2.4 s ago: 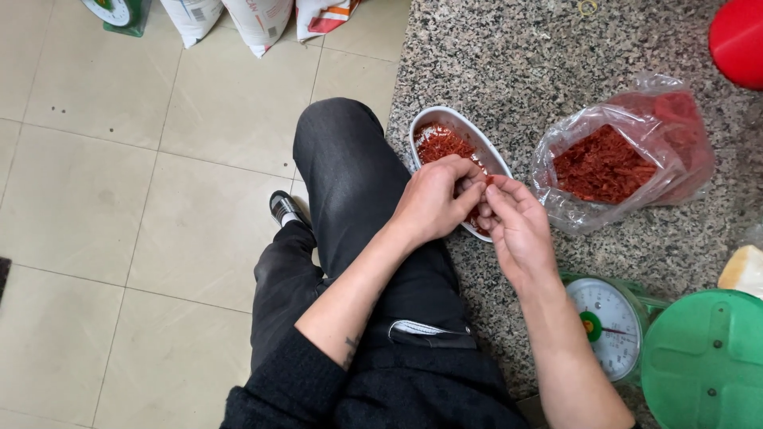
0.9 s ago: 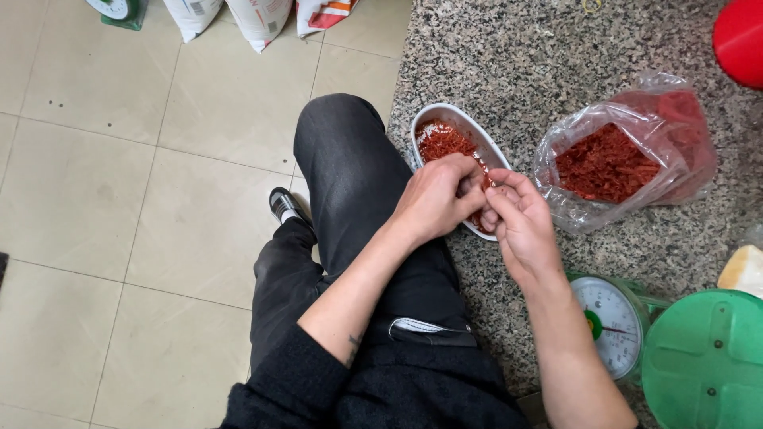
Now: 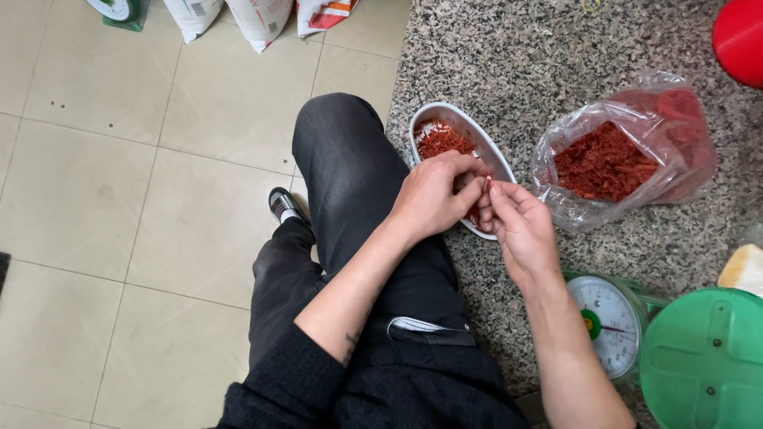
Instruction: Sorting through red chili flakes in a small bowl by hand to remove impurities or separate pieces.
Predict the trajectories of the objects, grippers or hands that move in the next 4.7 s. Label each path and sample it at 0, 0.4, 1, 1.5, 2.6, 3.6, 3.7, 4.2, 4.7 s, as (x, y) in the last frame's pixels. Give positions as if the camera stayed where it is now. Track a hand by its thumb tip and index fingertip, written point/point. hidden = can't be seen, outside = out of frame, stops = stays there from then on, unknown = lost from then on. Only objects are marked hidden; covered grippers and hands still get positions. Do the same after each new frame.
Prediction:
left hand: (478, 187)/(480, 181) (481, 188)/(483, 183) (482, 191)/(481, 188) (483, 191)/(487, 191) (472, 170)/(473, 174) (480, 186)/(480, 182) (481, 189)/(479, 186) (483, 195)/(478, 191) (475, 174)/(473, 176)
right hand: (495, 188)/(490, 183) (495, 184)/(488, 185) (491, 184)/(483, 187) (493, 184)/(482, 188) (490, 194)/(484, 194) (490, 189)/(481, 187) (491, 187)/(478, 188) (496, 183)/(476, 191) (516, 181)/(494, 182)

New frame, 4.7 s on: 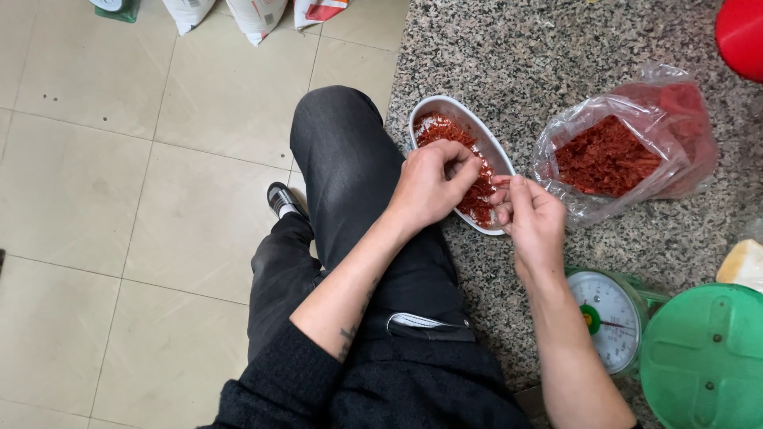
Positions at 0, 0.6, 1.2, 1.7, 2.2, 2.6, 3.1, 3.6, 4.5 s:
left hand: (475, 170)/(473, 171) (484, 191)/(476, 191) (483, 193)/(482, 191) (484, 184)/(481, 192) (484, 190)/(475, 191) (480, 185)/(478, 185) (481, 184)/(476, 189) (480, 180)/(478, 183) (481, 188)/(475, 188)
right hand: (517, 177)/(494, 178) (507, 176)/(492, 178) (502, 177)/(493, 178) (502, 176)/(491, 178) (502, 180)/(494, 184) stops

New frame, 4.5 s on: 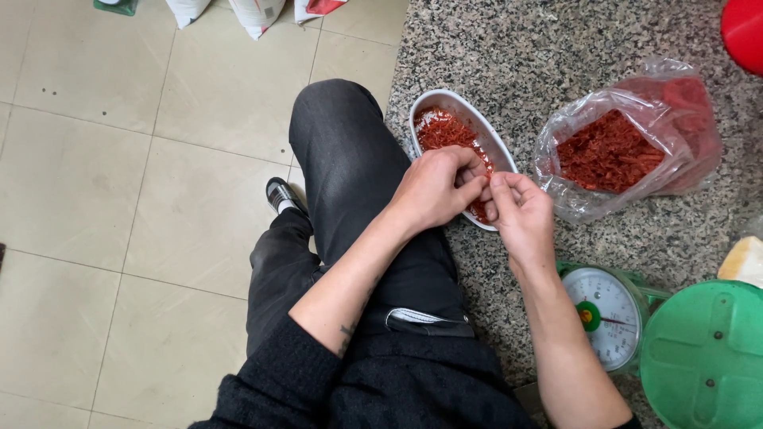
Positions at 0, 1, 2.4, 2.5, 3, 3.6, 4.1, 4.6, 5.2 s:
small red dried chili piece: (489, 176) (486, 175) (486, 174) (484, 175) (495, 205) (489, 171) stops
left hand: (481, 185)/(475, 184) (479, 183)/(474, 182) (472, 178)/(480, 176) (475, 179)/(484, 175) (492, 218)/(487, 202) (481, 176)/(481, 174) (479, 171)/(482, 167) stops
right hand: (499, 176)/(490, 178) (489, 180)/(486, 179) (501, 178)/(489, 174) (509, 173)/(489, 172) (562, 155)/(502, 149) (496, 178)/(495, 163) (490, 180)/(496, 162) (500, 177)/(501, 163) (509, 169)/(506, 153)

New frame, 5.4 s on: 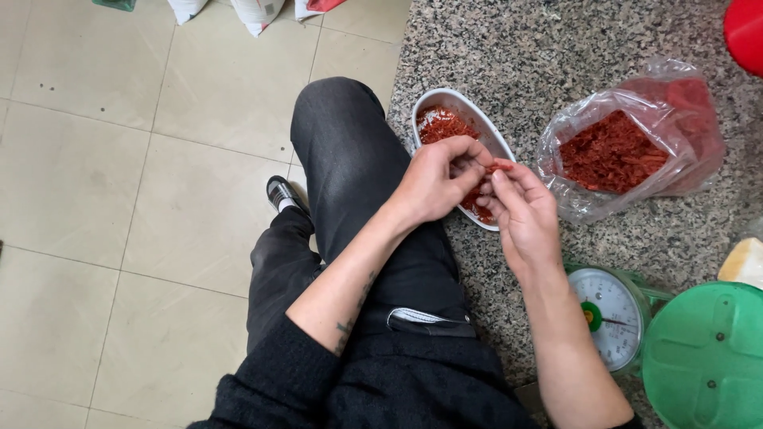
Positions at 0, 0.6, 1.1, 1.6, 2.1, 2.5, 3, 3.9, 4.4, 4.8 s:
small red dried chili piece: (496, 168) (490, 170) (532, 166) (492, 169) (495, 173) (494, 172) (507, 169) (492, 176) (490, 167) (495, 178)
left hand: (482, 174)/(488, 167) (482, 167)/(485, 167) (472, 154)/(476, 156) (480, 170)/(482, 171) (485, 185)/(481, 183) (485, 180)/(482, 177) (476, 159)/(477, 159) (483, 184)/(475, 186) (479, 172)/(479, 172) (485, 186)/(478, 186)
right hand: (498, 173)/(495, 162) (496, 174)/(500, 168) (538, 168)/(540, 158) (497, 174)/(494, 166) (496, 175)/(498, 175) (494, 175)/(493, 171) (509, 173)/(503, 170) (494, 179)/(492, 177) (492, 178)/(490, 173) (492, 182)/(492, 179)

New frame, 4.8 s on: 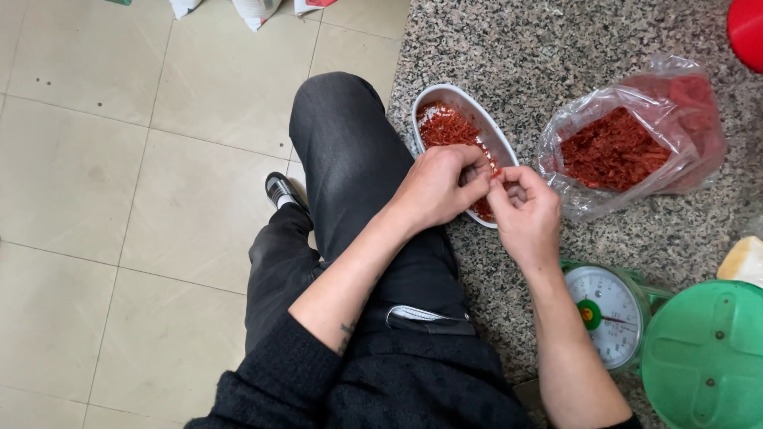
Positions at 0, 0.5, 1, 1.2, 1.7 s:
left hand: (487, 183)/(480, 183) (480, 162)/(481, 165) (483, 177)/(480, 181) (484, 181)/(478, 185) (485, 170)/(478, 173)
right hand: (494, 180)/(494, 177) (511, 172)/(501, 172) (494, 178)/(495, 175) (494, 182)/(493, 177) (500, 179)/(498, 172)

